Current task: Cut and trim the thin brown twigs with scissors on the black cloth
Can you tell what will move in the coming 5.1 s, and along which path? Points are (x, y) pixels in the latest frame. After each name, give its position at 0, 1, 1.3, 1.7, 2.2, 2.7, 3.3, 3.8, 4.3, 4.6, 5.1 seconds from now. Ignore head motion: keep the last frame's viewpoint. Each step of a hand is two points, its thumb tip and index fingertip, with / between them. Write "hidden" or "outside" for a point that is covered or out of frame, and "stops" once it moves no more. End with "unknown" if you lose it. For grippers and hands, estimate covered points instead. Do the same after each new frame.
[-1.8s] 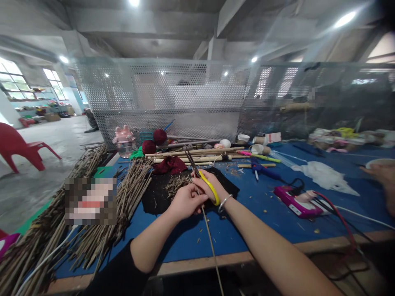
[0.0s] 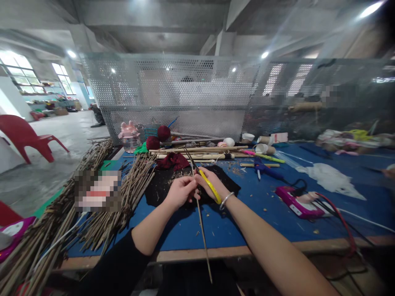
thin brown twig: (201, 220) (199, 220) (199, 218) (200, 216) (198, 213) (196, 212) (195, 211) (197, 216) (195, 214) (195, 215) (197, 219)
left hand: (200, 180)/(197, 186) (200, 179)/(200, 184) (199, 178)/(198, 184) (197, 176)/(197, 182) (196, 177)/(198, 182) (195, 177)/(195, 184) (193, 178)/(194, 184) (197, 175)/(196, 181) (196, 175)/(195, 183) (195, 175)/(195, 182) (192, 173)/(193, 179)
right hand: (192, 176)/(195, 177) (195, 178)/(191, 175) (195, 176)/(191, 178) (192, 177)/(192, 180) (188, 185)/(190, 172) (188, 183)/(188, 175) (186, 182)/(190, 181) (187, 185)/(190, 174) stops

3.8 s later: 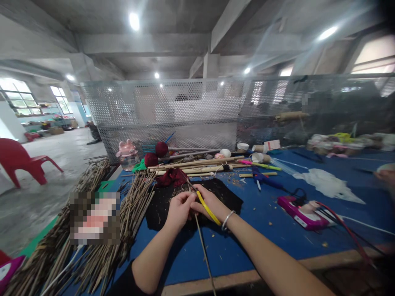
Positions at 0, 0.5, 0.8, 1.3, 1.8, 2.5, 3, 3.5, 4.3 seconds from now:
right hand: (189, 205)/(191, 191) (188, 205)/(191, 194) (188, 205)/(192, 196) (189, 205)/(191, 194) (186, 209)/(187, 190) (187, 209)/(188, 190) (187, 204)/(191, 201) (188, 209)/(190, 194) (189, 203)/(192, 192)

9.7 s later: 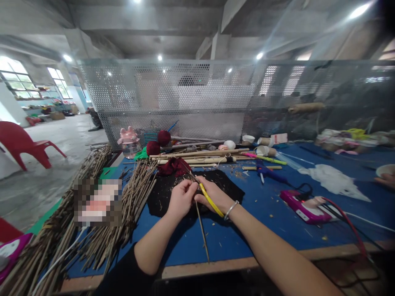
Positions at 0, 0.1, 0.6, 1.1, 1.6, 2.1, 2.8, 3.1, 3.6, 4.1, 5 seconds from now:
thin brown twig: (200, 220) (200, 221) (198, 216) (199, 215) (199, 215) (197, 213) stops
left hand: (198, 183)/(196, 191) (197, 183)/(196, 191) (193, 181)/(195, 190) (194, 180)/(195, 190) (194, 179)/(194, 191) (191, 178)/(192, 190) (194, 180)/(193, 190) (195, 181)/(195, 187) stops

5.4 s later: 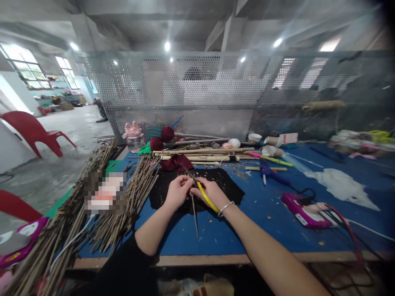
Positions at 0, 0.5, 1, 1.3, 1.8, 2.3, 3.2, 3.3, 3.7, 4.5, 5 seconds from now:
left hand: (194, 179)/(192, 183) (195, 179)/(194, 185) (201, 186)/(199, 189) (199, 185)/(197, 188) (197, 183)/(198, 187) (197, 184)/(199, 188) (197, 182)/(196, 187) (197, 182)/(196, 187) (196, 182)/(195, 186) stops

